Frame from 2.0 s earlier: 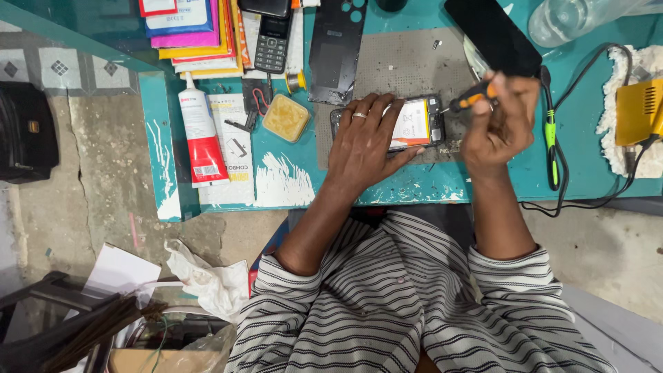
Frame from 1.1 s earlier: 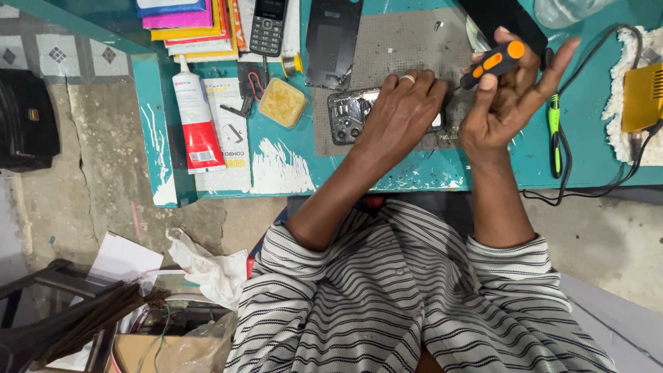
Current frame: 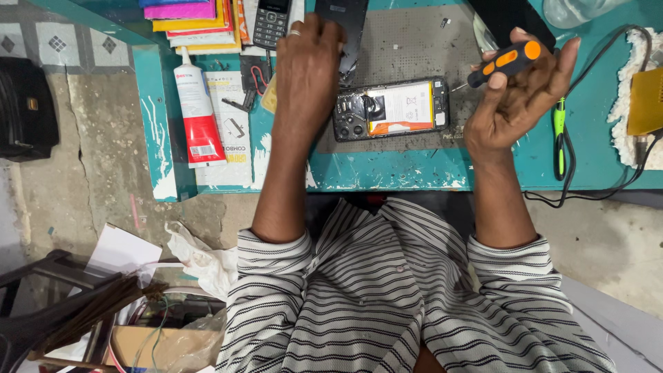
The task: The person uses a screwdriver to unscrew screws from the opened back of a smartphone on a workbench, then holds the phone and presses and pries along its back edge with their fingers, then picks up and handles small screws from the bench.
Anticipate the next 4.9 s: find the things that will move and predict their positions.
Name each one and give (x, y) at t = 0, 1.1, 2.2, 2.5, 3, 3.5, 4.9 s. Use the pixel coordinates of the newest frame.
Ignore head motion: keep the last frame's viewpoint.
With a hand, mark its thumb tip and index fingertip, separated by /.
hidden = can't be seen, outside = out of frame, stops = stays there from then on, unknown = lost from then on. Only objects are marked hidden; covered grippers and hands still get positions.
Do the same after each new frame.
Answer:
black and orange screwdriver: (502, 63) (490, 67) (466, 63) (467, 63) (469, 60) (477, 72) (473, 69)
left hand: (337, 43)/(337, 40) (427, 140)/(405, 83) stops
right hand: (501, 73)/(571, 49) (478, 74)/(523, 52) (476, 61)/(481, 53) (470, 56)/(482, 47) (483, 64)/(488, 47) (467, 73)/(495, 66) (473, 63)/(489, 46)

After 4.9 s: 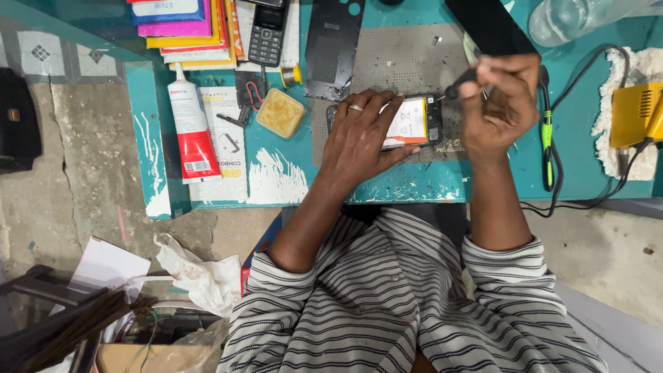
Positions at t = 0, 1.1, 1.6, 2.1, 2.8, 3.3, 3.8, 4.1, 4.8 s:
black and orange screwdriver: (463, 84) (470, 71) (475, 74) (482, 60) (492, 57) (486, 59) (487, 60) (466, 78) (460, 85)
left hand: (417, 151)/(396, 97) (418, 152)/(395, 97) (417, 151)/(395, 96) (419, 103)/(423, 82) (427, 97)/(426, 90) (340, 48)/(334, 48) (334, 50)/(326, 45) (410, 146)/(402, 102) (421, 148)/(406, 104)
right hand: (463, 79)/(478, 63) (486, 78)/(496, 49) (449, 83)/(495, 51) (471, 68)/(532, 36) (478, 64)/(536, 39) (474, 69)/(532, 43) (471, 68)/(534, 39) (448, 84)/(486, 57) (432, 91)/(470, 69)

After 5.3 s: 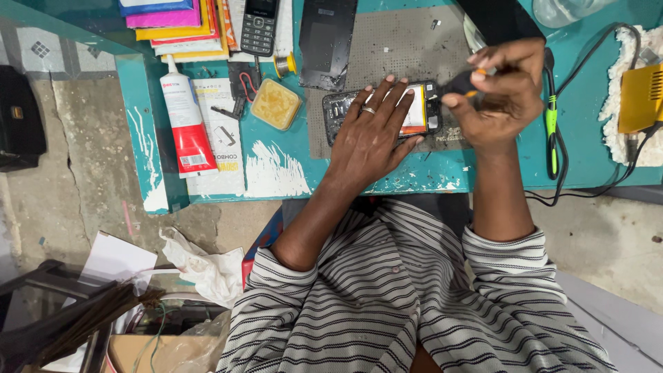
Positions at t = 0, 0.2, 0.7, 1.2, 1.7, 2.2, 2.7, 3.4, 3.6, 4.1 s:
black and orange screwdriver: (461, 86) (448, 77) (451, 83) (454, 85) (451, 78) (459, 79) (455, 62) (459, 78) (461, 63) (462, 75)
right hand: (442, 98)/(475, 77) (453, 83)/(462, 69) (450, 92)/(463, 83) (441, 80)/(461, 68) (463, 77)/(461, 65) (443, 84)/(467, 70) (472, 66)/(472, 40) (445, 84)/(468, 59) (472, 67)/(478, 38) (447, 74)/(469, 59)

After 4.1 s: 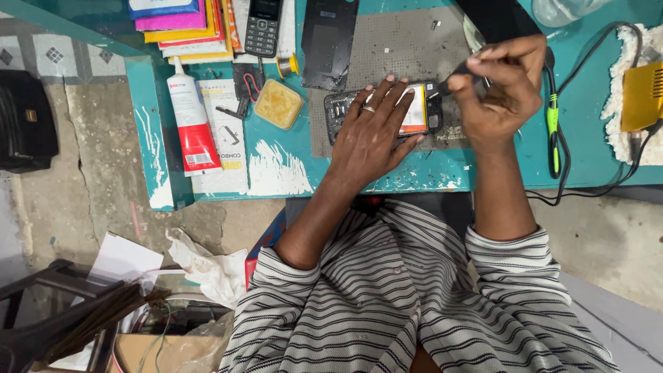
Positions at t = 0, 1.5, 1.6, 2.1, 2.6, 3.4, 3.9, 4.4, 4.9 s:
right hand: (447, 74)/(470, 59) (462, 76)/(471, 53) (447, 77)/(471, 61) (472, 73)/(476, 38) (451, 70)/(467, 40) (461, 84)/(470, 60) (472, 67)/(472, 45) (457, 84)/(464, 58) (473, 67)/(477, 36)

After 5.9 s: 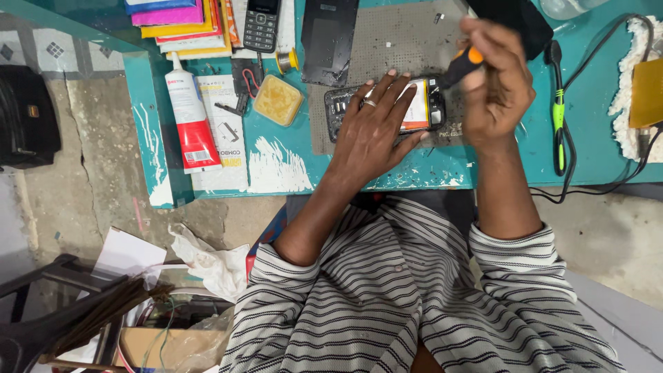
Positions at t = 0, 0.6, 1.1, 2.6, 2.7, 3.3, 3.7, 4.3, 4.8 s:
black and orange screwdriver: (460, 67) (478, 43) (489, 40) (444, 52) (445, 55) (443, 64) stops
left hand: (424, 131)/(409, 87) (410, 94)/(419, 76) (422, 92)/(421, 86) (335, 128)/(324, 123) (336, 125)/(324, 120) (345, 127)/(328, 116) (347, 126)/(328, 115) (353, 140)/(333, 125) (360, 150)/(339, 130)
right hand: (467, 76)/(474, 39) (476, 51)/(529, 2) (488, 46)/(546, 5) (439, 58)/(443, 27) (436, 61)/(443, 33) (468, 124)/(483, 122) (456, 119)/(473, 118) (459, 136)/(473, 134) (462, 144)/(477, 142)

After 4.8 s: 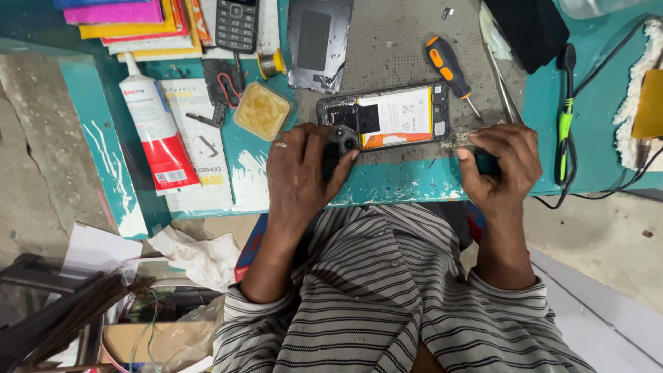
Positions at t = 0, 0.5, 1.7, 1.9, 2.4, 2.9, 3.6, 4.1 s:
small square tub of yellow flux: (261, 111) (261, 111) (260, 108) (250, 102) (234, 90) stops
small black part with red loop: (226, 85) (226, 85) (226, 85) (210, 82) (192, 78) stops
left hand: (352, 152)/(328, 131) (352, 151)/(329, 130) (283, 120)/(228, 101) (273, 113)/(219, 94) (292, 115)/(244, 100) (346, 153)/(314, 124) (346, 162)/(318, 137) (341, 161)/(321, 149)
right hand: (457, 143)/(473, 140) (457, 141)/(473, 137) (454, 135)/(471, 131) (452, 135)/(471, 131) (448, 135)/(466, 129) (430, 142)/(447, 134) (424, 150)/(441, 134) (422, 157)/(441, 139)

